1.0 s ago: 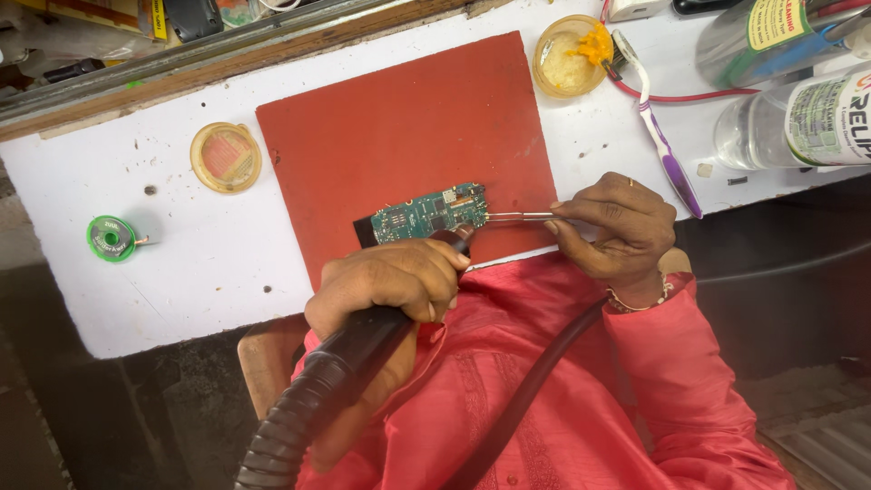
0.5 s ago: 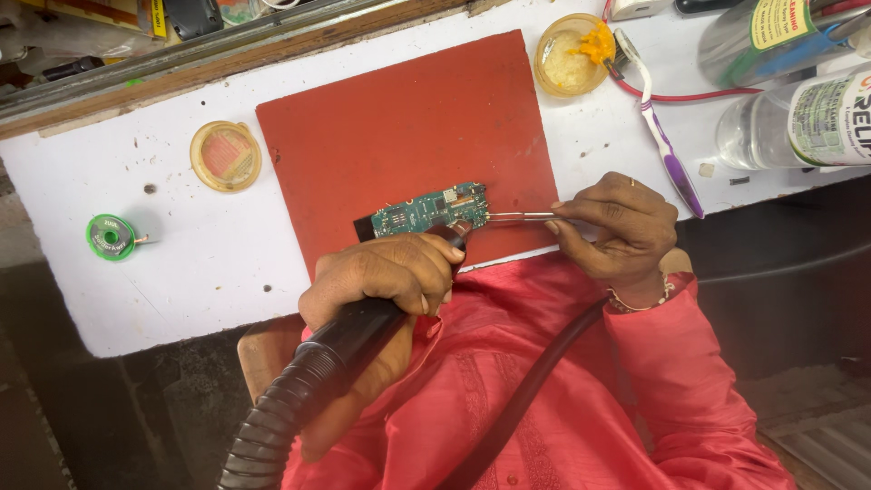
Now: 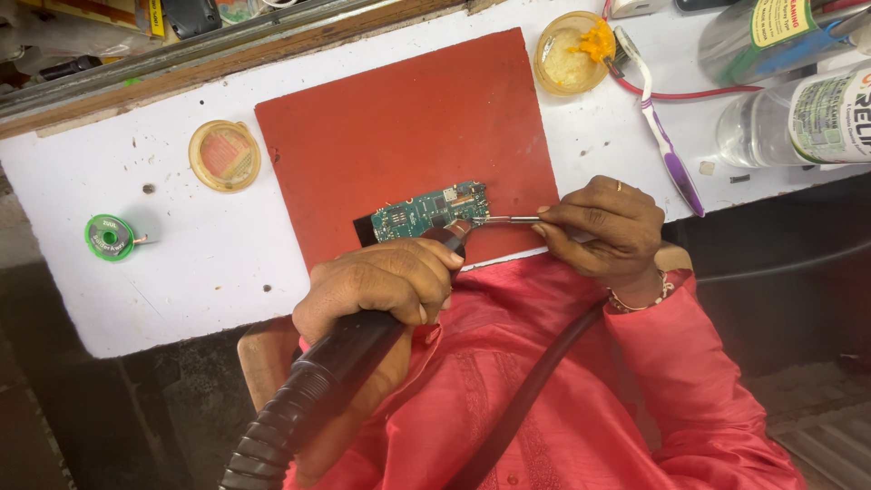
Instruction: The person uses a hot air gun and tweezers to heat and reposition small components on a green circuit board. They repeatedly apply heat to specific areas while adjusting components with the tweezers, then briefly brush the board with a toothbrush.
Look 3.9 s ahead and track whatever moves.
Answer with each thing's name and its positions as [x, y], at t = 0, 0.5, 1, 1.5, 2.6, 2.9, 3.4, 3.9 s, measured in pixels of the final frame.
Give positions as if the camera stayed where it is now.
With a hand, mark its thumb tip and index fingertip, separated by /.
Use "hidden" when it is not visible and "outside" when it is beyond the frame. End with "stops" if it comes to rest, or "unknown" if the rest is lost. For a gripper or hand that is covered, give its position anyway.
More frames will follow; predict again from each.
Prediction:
black hot air gun: [370, 324] [369, 324] [369, 325] [370, 322] [373, 319] [373, 318] [370, 328] [431, 433]
metal tweezers: [525, 219] [524, 221] [524, 221] [531, 218] [534, 215] [534, 216] [540, 214] [798, 249]
left hand: [377, 330]/[414, 318] [369, 327]/[414, 320] [371, 323]/[413, 319] [398, 320]/[413, 316] [310, 450]/[408, 307] [361, 343]/[414, 306] [384, 345]/[412, 318] [541, 418]/[488, 379]
right hand: [536, 219]/[546, 208] [535, 220]/[544, 210] [535, 221]/[543, 210] [539, 217]/[548, 206] [541, 213]/[551, 201] [540, 214]/[552, 201] [554, 212]/[566, 198] [748, 284]/[749, 241]

